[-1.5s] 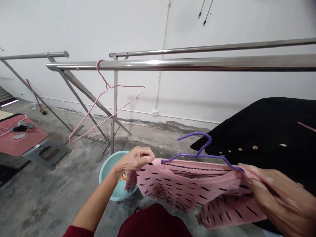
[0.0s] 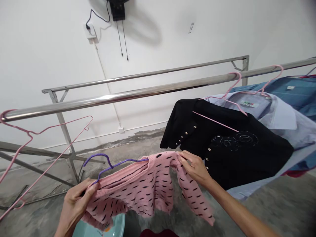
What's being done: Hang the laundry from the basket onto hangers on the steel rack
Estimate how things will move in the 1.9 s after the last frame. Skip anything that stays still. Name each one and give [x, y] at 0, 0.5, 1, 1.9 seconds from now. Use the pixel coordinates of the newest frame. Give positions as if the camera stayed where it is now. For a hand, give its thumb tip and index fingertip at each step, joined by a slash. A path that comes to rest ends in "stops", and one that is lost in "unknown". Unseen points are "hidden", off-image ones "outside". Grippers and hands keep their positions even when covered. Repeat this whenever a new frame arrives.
pink top with black dashes: [138, 188] [133, 187] [136, 189] [159, 160]
purple hanger: [112, 167] [124, 162] [124, 154] [157, 103]
left hand: [98, 186]/[95, 193] [105, 178]/[106, 186] [98, 179]/[102, 179] unknown
right hand: [180, 154]/[175, 155] [172, 158]/[167, 149] [159, 156]/[158, 155] [216, 162]/[203, 168]

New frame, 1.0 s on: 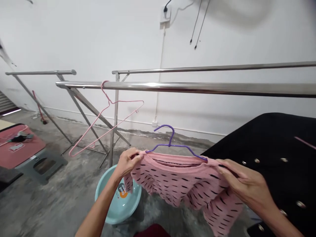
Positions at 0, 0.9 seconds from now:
pink top with black dashes: [175, 183] [265, 176]
purple hanger: [170, 145] [296, 99]

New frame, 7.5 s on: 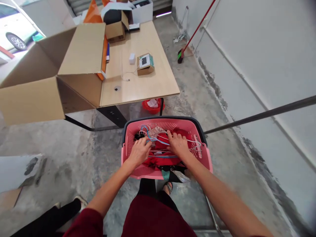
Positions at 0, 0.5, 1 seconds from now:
bunch of pink and blue wire hangers: [160, 144] [161, 143] [240, 131]
left hand: [150, 147]/[152, 143] [145, 158]/[146, 155] outside/[289, 148]
right hand: [170, 143]/[169, 130] [189, 145]/[191, 145] [304, 201]/[272, 185]

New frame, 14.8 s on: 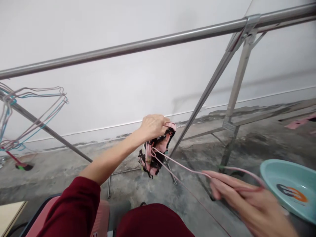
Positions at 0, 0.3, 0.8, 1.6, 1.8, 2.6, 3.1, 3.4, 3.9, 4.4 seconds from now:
black floral garment: [156, 150] [160, 149] [155, 155] [155, 129] [151, 129] [159, 150] [157, 144] [154, 149] [151, 153] [146, 149]
pink hanger with green tip: hidden [197, 167] [191, 148] [182, 115] [179, 114] [153, 122] [146, 121] [151, 125] [149, 124] [146, 128]
left hand: [165, 126]/[167, 127] [162, 126]/[166, 127] [156, 125]/[160, 126] [162, 100]/[162, 96] [160, 96]/[161, 97] [141, 122]/[143, 118] [138, 123]/[141, 119] [138, 126]/[143, 123] [135, 129]/[138, 123] [133, 133]/[135, 128]

